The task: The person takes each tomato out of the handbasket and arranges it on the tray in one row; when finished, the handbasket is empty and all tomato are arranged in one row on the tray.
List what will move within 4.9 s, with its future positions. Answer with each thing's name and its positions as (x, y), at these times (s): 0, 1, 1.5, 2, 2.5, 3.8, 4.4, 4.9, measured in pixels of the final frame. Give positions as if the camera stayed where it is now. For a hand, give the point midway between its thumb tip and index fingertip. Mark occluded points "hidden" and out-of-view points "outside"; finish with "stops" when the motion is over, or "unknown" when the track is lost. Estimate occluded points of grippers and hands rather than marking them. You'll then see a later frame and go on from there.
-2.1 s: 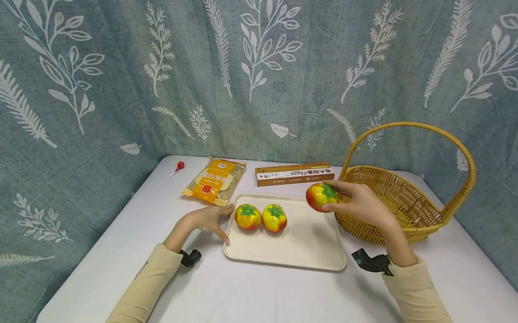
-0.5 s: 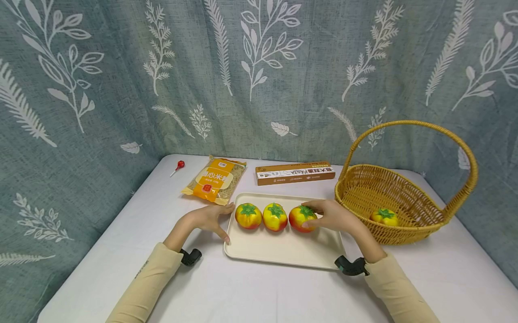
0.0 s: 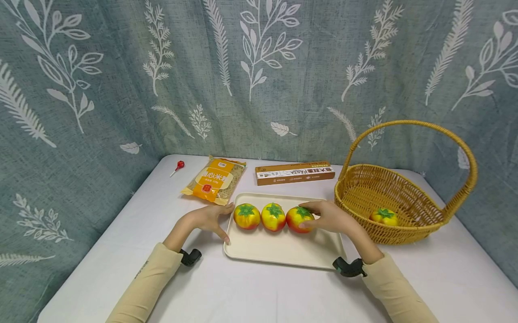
right hand: (304, 213) (306, 212) (309, 207) (326, 196) (345, 189) (379, 192) (379, 198) (381, 208)

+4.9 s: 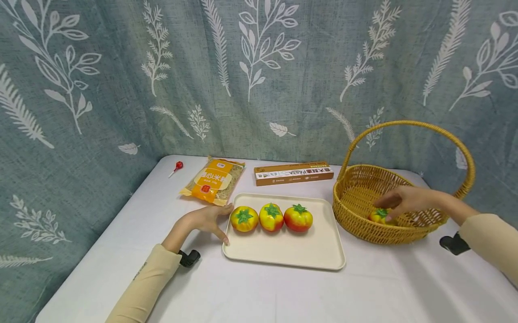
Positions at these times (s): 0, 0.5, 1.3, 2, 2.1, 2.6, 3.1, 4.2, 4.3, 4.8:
red and yellow tomato: (382, 218) (382, 218) (386, 212) (381, 203) (379, 202) (374, 195) (366, 192) (337, 201) (334, 203) (330, 222)
right hand: (379, 208) (381, 212) (383, 205) (381, 195) (379, 195) (378, 190) (371, 187) (341, 197) (339, 199) (333, 216)

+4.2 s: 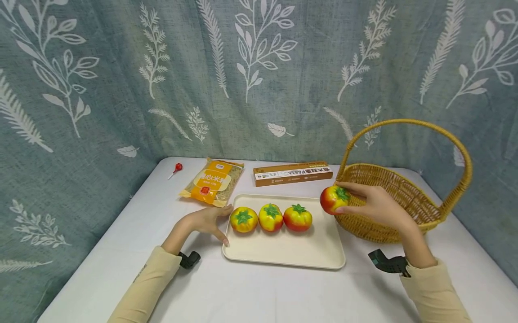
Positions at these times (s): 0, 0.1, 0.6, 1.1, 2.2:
red and yellow tomato: (335, 200) (332, 203) (328, 221) (326, 227) (327, 225)
right hand: (339, 196) (337, 199) (332, 216) stops

